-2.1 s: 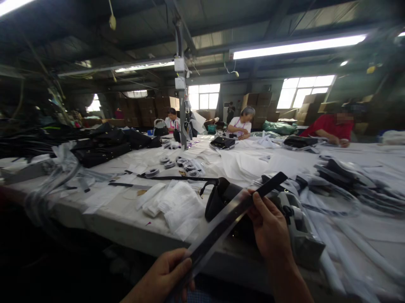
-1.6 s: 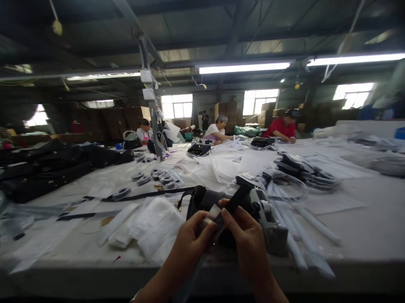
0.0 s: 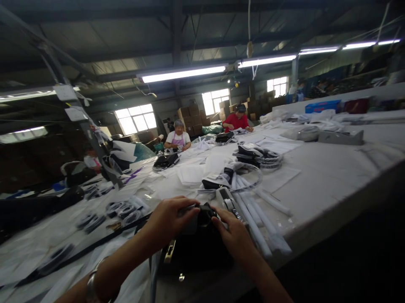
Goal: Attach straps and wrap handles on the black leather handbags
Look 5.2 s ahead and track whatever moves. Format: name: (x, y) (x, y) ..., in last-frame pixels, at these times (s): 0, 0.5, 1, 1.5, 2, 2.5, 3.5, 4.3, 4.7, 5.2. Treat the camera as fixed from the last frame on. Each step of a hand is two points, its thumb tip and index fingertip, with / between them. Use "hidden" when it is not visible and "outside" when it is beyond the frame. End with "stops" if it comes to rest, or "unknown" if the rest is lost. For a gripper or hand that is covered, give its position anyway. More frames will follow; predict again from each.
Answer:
black leather handbag: (193, 246) (184, 263) (183, 263) (182, 268) (187, 265) (191, 266) (194, 268) (184, 268) (183, 270) (179, 272)
black strap in plastic sleeve: (156, 261) (144, 274) (150, 281) (150, 291) (153, 295) outside (192, 241) outside (167, 302) (165, 302)
left hand: (199, 209)/(201, 204) (196, 222)/(199, 216) (203, 228)/(205, 221) (204, 236)/(207, 232) (202, 235)/(206, 228) (209, 250)/(210, 237) (203, 246)/(206, 236) (215, 233)/(203, 241) (220, 237)/(207, 245) (211, 245)/(209, 241)
right hand: (214, 216)/(209, 206) (204, 233)/(203, 224) (205, 237)/(202, 228) (205, 238)/(203, 227) (207, 236)/(204, 229) (211, 240)/(211, 243) (252, 265)/(251, 267) (214, 248)/(216, 241) (217, 242)/(215, 243) (215, 246)/(213, 245)

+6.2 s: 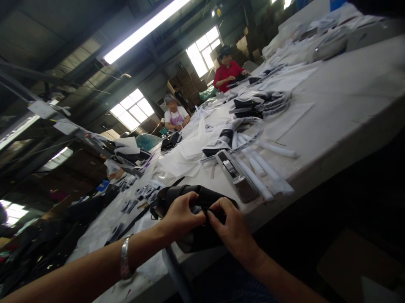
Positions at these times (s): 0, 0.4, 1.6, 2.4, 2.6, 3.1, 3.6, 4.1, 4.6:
black leather handbag: (199, 226) (198, 228) (196, 223) (196, 225) (198, 228) (196, 224) (178, 220) (146, 246) (146, 246)
black strap in plastic sleeve: (173, 269) (171, 268) (170, 266) (172, 265) (173, 267) (171, 260) (160, 257) (151, 238) (142, 211)
left hand: (205, 214)/(205, 207) (205, 217)/(207, 209) (202, 218)/(207, 209) (203, 216)/(207, 208) (203, 217)/(208, 207) (202, 209)/(205, 197) (148, 234)/(158, 226) (145, 259)/(151, 241) (114, 271)/(133, 248)
right hand: (210, 211)/(213, 213) (211, 213)/(213, 211) (208, 214)/(212, 213) (209, 215)/(213, 213) (209, 217)/(214, 216) (210, 209)/(213, 207) (182, 220)/(166, 218) (157, 239)/(131, 218) unknown

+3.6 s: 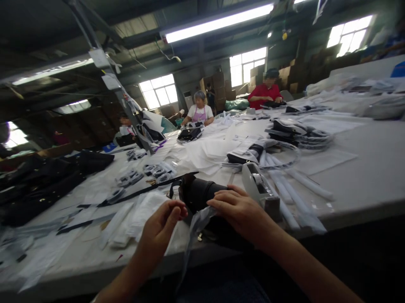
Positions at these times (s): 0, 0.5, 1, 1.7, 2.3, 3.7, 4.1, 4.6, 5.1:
black leather handbag: (214, 210) (191, 222) (191, 222) (191, 222) (191, 222) (180, 212) (194, 213) (197, 212) (201, 213)
black strap in plastic sleeve: (192, 237) (183, 216) (187, 188) (177, 167) (133, 155) (207, 174) (262, 153) (213, 136) (239, 147)
left hand: (183, 211)/(188, 208) (175, 233)/(180, 219) (148, 232)/(161, 218) (97, 153)/(111, 144) outside/(57, 93) (168, 175)/(172, 166) (188, 168)/(189, 167) (197, 169)/(200, 168) (202, 170)/(203, 165)
right hand: (218, 212)/(205, 203) (200, 220)/(185, 190) unknown

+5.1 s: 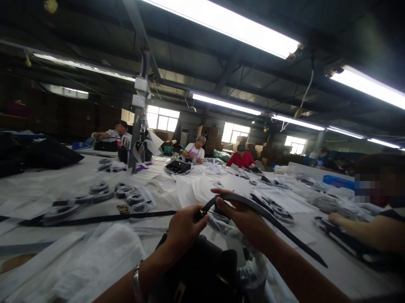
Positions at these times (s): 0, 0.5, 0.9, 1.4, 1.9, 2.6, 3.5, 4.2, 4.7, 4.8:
black leather handbag: (199, 271) (203, 265) (193, 275) (192, 275) (192, 277) (176, 271) (191, 272) (182, 274) stops
black strap in plastic sleeve: (253, 206) (231, 199) (223, 203) (223, 205) (233, 192) (212, 183) (220, 233) (198, 237) (192, 212) (193, 210)
left hand: (207, 216)/(207, 210) (208, 216)/(209, 210) (208, 216)/(210, 210) (207, 213)/(207, 210) (209, 215)/(207, 213) (196, 218)/(199, 202) (199, 227)/(198, 212) (174, 215)/(177, 205) (124, 238)/(126, 232) (129, 240)/(130, 235)
right hand: (219, 201)/(214, 189) (225, 196)/(216, 195) (219, 202)/(216, 199) (218, 203)/(215, 201) (209, 206)/(204, 205) (248, 143)/(240, 146) (193, 210)/(204, 218) (192, 223)/(186, 206) (203, 217)/(199, 210) (201, 215)/(197, 207)

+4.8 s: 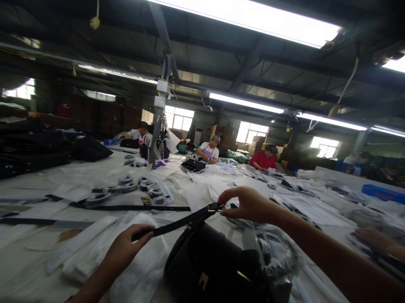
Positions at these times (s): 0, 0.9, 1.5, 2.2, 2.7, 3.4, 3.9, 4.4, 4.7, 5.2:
black leather handbag: (213, 265) (209, 267) (205, 269) (199, 274) (208, 279) (211, 281) (209, 287) (210, 286) (211, 286) (207, 278)
black strap in plastic sleeve: (214, 208) (215, 210) (199, 214) (196, 212) (219, 232) (209, 235) (205, 243) (202, 236) (201, 238) (200, 232)
left hand: (155, 229)/(155, 225) (199, 229)/(203, 215) (193, 226)/(193, 212) (192, 211)/(197, 200) (196, 231)/(197, 219) (202, 234)/(202, 222) (204, 241)/(202, 228) (200, 236)/(196, 223) (197, 238)/(197, 224) (166, 234)/(166, 225)
right hand: (224, 214)/(219, 206) (225, 214)/(219, 206) (201, 211)/(194, 206) (211, 155)/(211, 165) (213, 202)/(218, 207) (211, 222)/(219, 234) (205, 228)/(216, 239) (208, 226)/(210, 223) (200, 233)/(196, 222) (197, 236)/(197, 226)

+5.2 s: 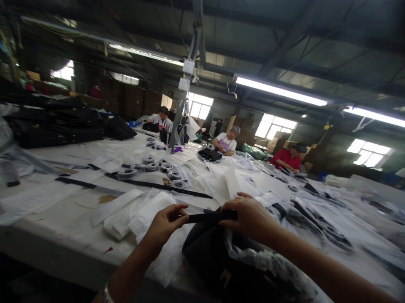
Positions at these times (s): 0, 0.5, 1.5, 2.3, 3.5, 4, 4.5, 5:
black leather handbag: (231, 265) (229, 262) (245, 266) (244, 263) (245, 258) (244, 250) (245, 256) (236, 246)
black strap in plastic sleeve: (225, 221) (226, 213) (240, 202) (251, 185) (255, 212) (250, 216) (249, 212) (239, 203)
left hand: (192, 216)/(190, 208) (173, 220)/(173, 214) (237, 202)/(240, 205) (257, 187)/(253, 191) (243, 253)/(235, 238) (239, 279)/(234, 254) (230, 271)/(233, 258) (221, 258)/(225, 248)
right hand: (222, 224)/(221, 214) (234, 223)/(225, 208) (249, 202)/(238, 188) (232, 203)/(228, 207) (251, 247)/(248, 242) (254, 257)/(248, 237) (247, 260)/(236, 242) (232, 250)/(223, 237)

